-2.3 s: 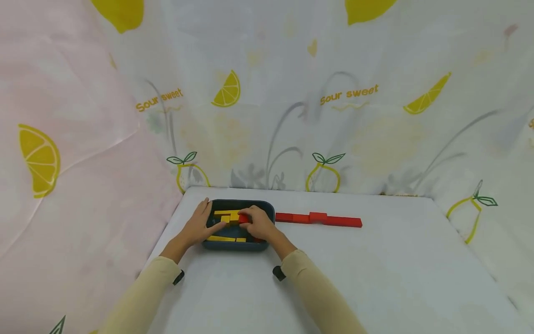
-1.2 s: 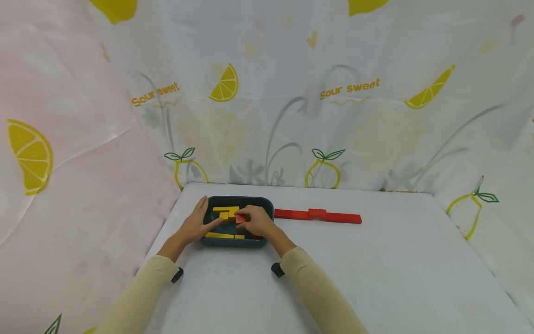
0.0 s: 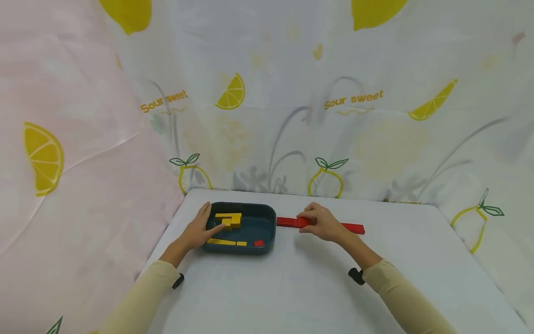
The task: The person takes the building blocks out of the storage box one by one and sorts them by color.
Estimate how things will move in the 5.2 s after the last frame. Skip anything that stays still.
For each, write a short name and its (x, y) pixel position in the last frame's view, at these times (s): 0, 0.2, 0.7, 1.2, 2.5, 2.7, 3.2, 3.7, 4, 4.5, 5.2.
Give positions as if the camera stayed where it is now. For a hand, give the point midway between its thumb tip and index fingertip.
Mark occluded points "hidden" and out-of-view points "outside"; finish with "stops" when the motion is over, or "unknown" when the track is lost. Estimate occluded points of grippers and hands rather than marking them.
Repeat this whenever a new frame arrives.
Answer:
small red block: (303, 223) (324, 218) (366, 215) (375, 217) (372, 228) stops
right hand: (292, 225) (316, 222) (358, 216) (368, 220) (365, 231) stops

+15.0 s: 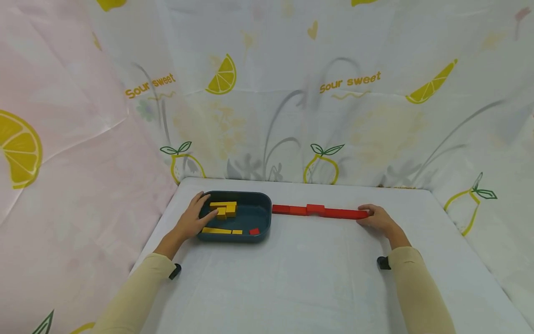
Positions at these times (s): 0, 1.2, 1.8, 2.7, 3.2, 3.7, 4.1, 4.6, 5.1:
small red cube block: (255, 232) (255, 232) (255, 232) (250, 230) (245, 221) (244, 218) (245, 218) (244, 216) (246, 212)
right hand: (354, 215) (353, 201) (249, 219) (246, 231) (237, 223) (235, 221) (236, 220) (236, 218) (236, 212)

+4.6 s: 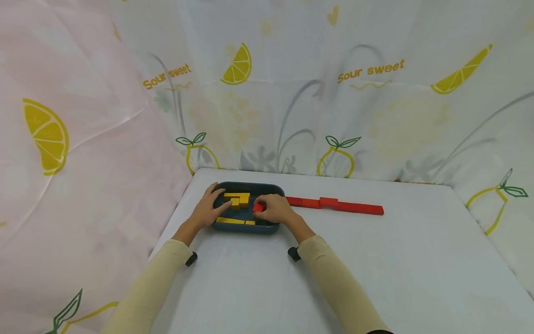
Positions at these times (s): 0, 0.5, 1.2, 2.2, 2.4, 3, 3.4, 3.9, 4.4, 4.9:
small red cube block: (258, 208) (259, 204) (262, 203) (271, 197) (278, 196) (344, 193) (392, 191) (394, 203) (392, 210) (390, 211)
right hand: (250, 210) (250, 204) (252, 204) (259, 198) (267, 197) (334, 195) (386, 195) (389, 208) (387, 212) (385, 214)

